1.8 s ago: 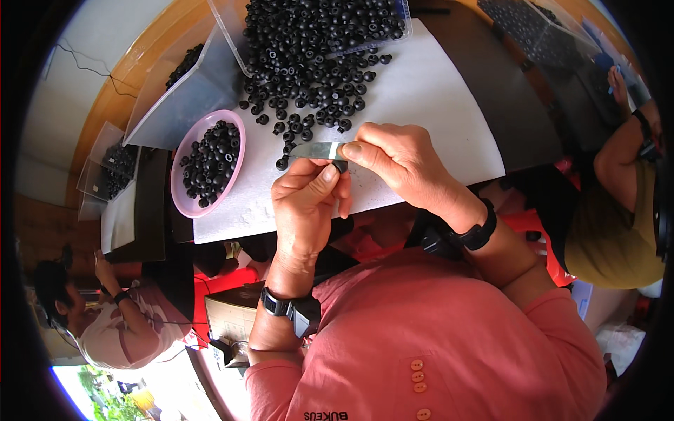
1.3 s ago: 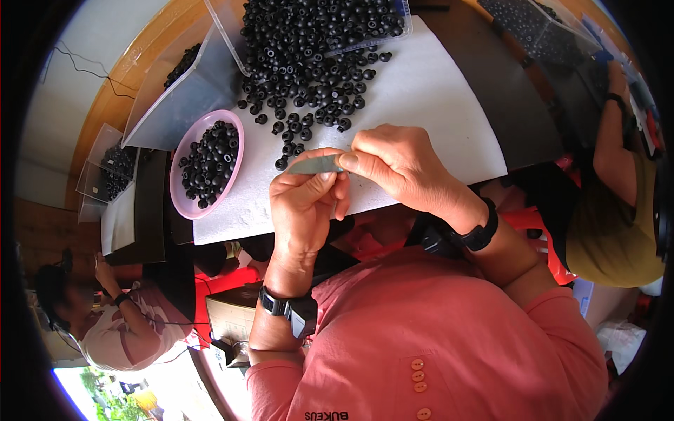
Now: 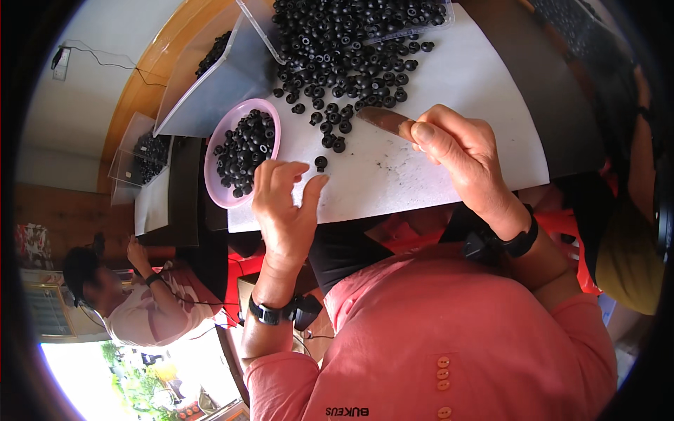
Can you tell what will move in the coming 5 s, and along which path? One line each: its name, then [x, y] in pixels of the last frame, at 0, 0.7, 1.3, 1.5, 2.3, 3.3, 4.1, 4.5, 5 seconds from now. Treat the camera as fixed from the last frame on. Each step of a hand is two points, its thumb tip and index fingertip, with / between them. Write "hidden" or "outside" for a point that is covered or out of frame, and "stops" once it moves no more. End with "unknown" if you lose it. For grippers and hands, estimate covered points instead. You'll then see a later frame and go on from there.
small metal knife: [383, 120] [353, 142] [352, 147] [353, 147] [366, 138] [353, 151] [380, 119] [374, 122] [363, 141]
small black plastic cap: [321, 163] [359, 160] [373, 165] [374, 166] [368, 157] [370, 168] [407, 172] [399, 164] [377, 165]
left hand: [318, 181]/[306, 170] [348, 158]/[355, 150] [361, 161]/[371, 150] [361, 163]/[371, 152] [354, 154]/[362, 146] [357, 160]/[370, 152] [395, 161]/[408, 150] [382, 160]/[398, 147] [362, 160]/[377, 151]
right hand: [414, 127]/[417, 147] [385, 145]/[413, 155] [384, 148]/[411, 156] [384, 148]/[410, 156] [390, 144]/[415, 157] [384, 151]/[411, 157] [399, 151]/[415, 154] [401, 149]/[411, 154] [395, 144]/[409, 143]

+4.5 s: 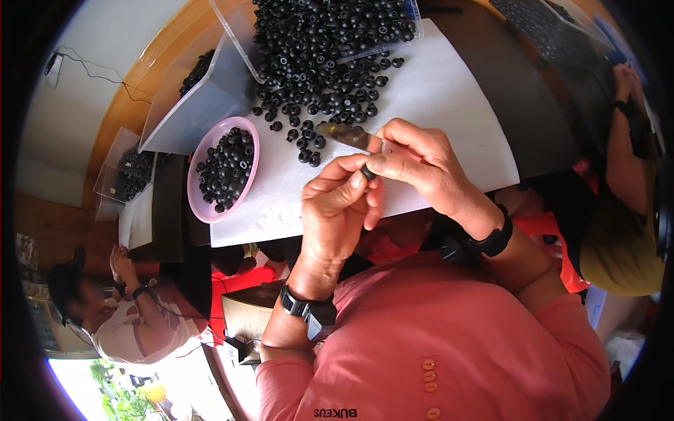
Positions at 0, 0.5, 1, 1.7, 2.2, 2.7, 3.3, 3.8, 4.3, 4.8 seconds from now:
small metal knife: [347, 135] [337, 153] [338, 160] [352, 163] [372, 140] [368, 145] [352, 149] [354, 158] [347, 138] [332, 147]
small black plastic cap: [369, 172] [350, 173] [357, 174] [356, 172] hidden hidden hidden hidden hidden hidden
small black plastic cap: [315, 160] [315, 160] [315, 160] [315, 160] [315, 160] [319, 157] [319, 173] [314, 168] [328, 166] [343, 164]
left hand: [356, 171]/[371, 158] [337, 171]/[351, 162] [341, 168]/[357, 170] [339, 170]/[349, 157] [243, 162]/[241, 146] [312, 167]/[314, 154] [318, 182]/[312, 170] [314, 172]/[311, 163] [320, 167]/[331, 153] [333, 166]/[342, 156]
right hand: [372, 159]/[383, 163] [366, 155]/[380, 154] [359, 157]/[386, 163] [374, 156]/[382, 158] [394, 138]/[396, 149] [392, 142]/[397, 152] [378, 151]/[395, 152] [377, 159]/[387, 155] [371, 138]/[396, 145] [354, 143]/[385, 154]

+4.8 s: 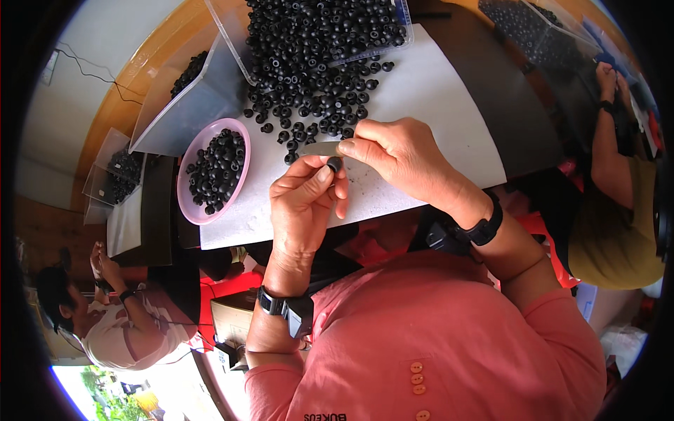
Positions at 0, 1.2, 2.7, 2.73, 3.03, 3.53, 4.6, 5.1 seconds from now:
small metal knife: [322, 148] [325, 152] [326, 139] [327, 141] [326, 149] [324, 156] [333, 151] [345, 127]
small black plastic cap: [334, 164] [337, 165] [346, 163] [346, 166] [336, 164] [342, 168] [320, 155] hidden
left hand: [323, 167]/[332, 157] [326, 165]/[335, 160] [334, 162]/[347, 153] [336, 164]/[348, 154] [327, 164]/[338, 158] [328, 164]/[341, 157] [304, 157]/[314, 147] [272, 166]/[270, 158]
right hand: [344, 144]/[374, 155] [346, 148]/[375, 156] [348, 152]/[363, 151] [347, 153]/[364, 151] [348, 154]/[367, 155] [348, 152]/[370, 160] [356, 144]/[370, 155] [371, 126]/[376, 142]

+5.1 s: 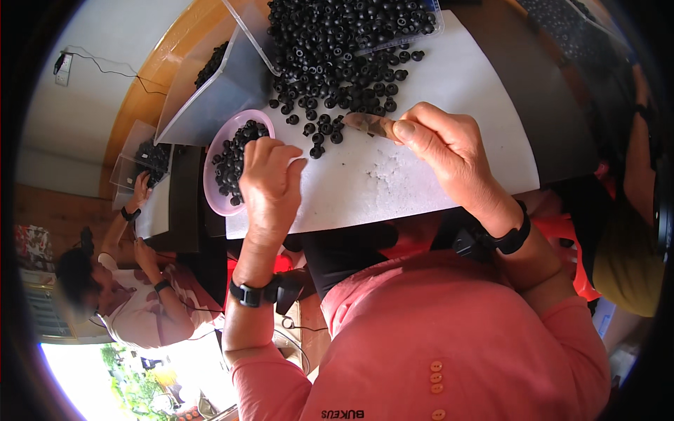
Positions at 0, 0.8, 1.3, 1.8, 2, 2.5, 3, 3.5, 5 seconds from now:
small metal knife: [370, 124] [360, 130] [355, 135] [352, 138] [348, 142] [347, 153] [347, 148] [347, 155] [385, 109]
small black plastic cap: [317, 152] [325, 165] [326, 162] [350, 158] [361, 161] [367, 163] [368, 162] [369, 166] hidden
left hand: [297, 160]/[294, 152] [327, 176]/[315, 165] [324, 166]/[324, 152] [346, 162]/[351, 150] [352, 161]/[358, 151] [357, 161]/[365, 151] [358, 163]/[365, 152] [359, 163]/[370, 154] [259, 148]/[258, 132]
right hand: [397, 124]/[403, 139] [386, 133]/[397, 141] [382, 136]/[400, 142] [380, 140]/[397, 146] [380, 141]/[390, 145] [374, 148]/[399, 156] [375, 145]/[399, 153] [374, 152]/[392, 156] [398, 129]/[410, 133]

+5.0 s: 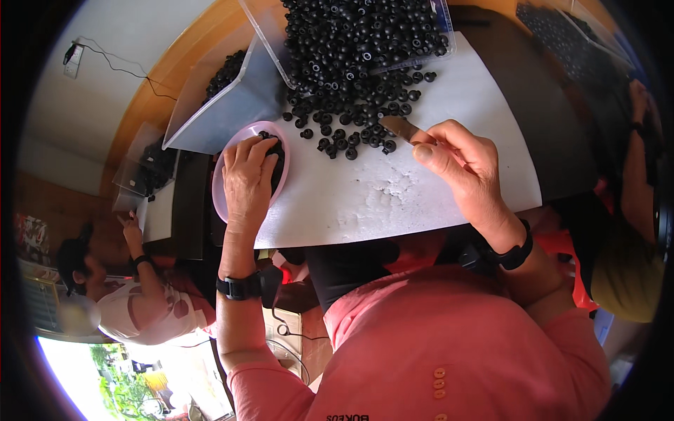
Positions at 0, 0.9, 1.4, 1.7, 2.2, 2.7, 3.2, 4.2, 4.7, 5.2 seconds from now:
small metal knife: [402, 128] [396, 135] [392, 136] [389, 135] [386, 135] [375, 148] [365, 163] [377, 149] [370, 160] [392, 137]
small black plastic cap: [332, 152] [332, 152] [337, 160] [341, 165] [347, 167] [368, 175] [385, 183] [380, 180] [391, 182] [399, 179]
left hand: [272, 159]/[271, 143] [262, 159]/[261, 149] [324, 153]/[321, 144] [330, 169]/[331, 159] [341, 174]/[341, 159] [363, 179]/[367, 169] [372, 181]/[377, 173] [370, 179]/[381, 168] [378, 179]/[386, 172] [382, 183]/[395, 171]
right hand: [415, 149]/[424, 152] [413, 155]/[423, 157] [410, 156]/[424, 159] [408, 155]/[424, 158] [404, 155]/[421, 157] [394, 161]/[412, 161] [393, 164]/[406, 165] [399, 154]/[411, 161] [398, 184]/[397, 159] [404, 184]/[408, 166]

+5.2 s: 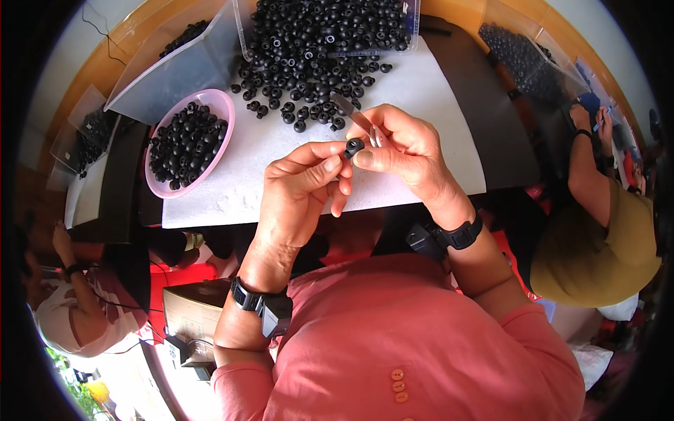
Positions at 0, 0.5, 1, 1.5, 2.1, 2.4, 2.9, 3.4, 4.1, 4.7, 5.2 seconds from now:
small metal knife: [349, 109] [361, 104] [354, 92] [351, 156] [362, 164] [334, 152] [328, 151] [338, 155] [333, 154] stops
small black plastic cap: [354, 147] [360, 149] [344, 136] [336, 153] [347, 157] [352, 167] [349, 165] [363, 163] [358, 168] [352, 172] [342, 177]
left hand: [331, 155]/[345, 146] [354, 166]/[348, 146] [342, 139]/[342, 127] [330, 156]/[323, 130] [351, 168]/[350, 157] [354, 174]/[352, 166] [341, 164]/[349, 161] [315, 162]/[328, 164] [333, 170]/[340, 166] stops
right hand: [356, 156]/[360, 140] [367, 152]/[359, 136] [361, 130]/[370, 128] [347, 168]/[346, 135] [349, 166]/[352, 148] [345, 175]/[349, 153] [344, 173]/[347, 149] [347, 174]/[367, 153] [345, 179]/[353, 152] [349, 187]/[350, 165] [346, 184]/[339, 164]

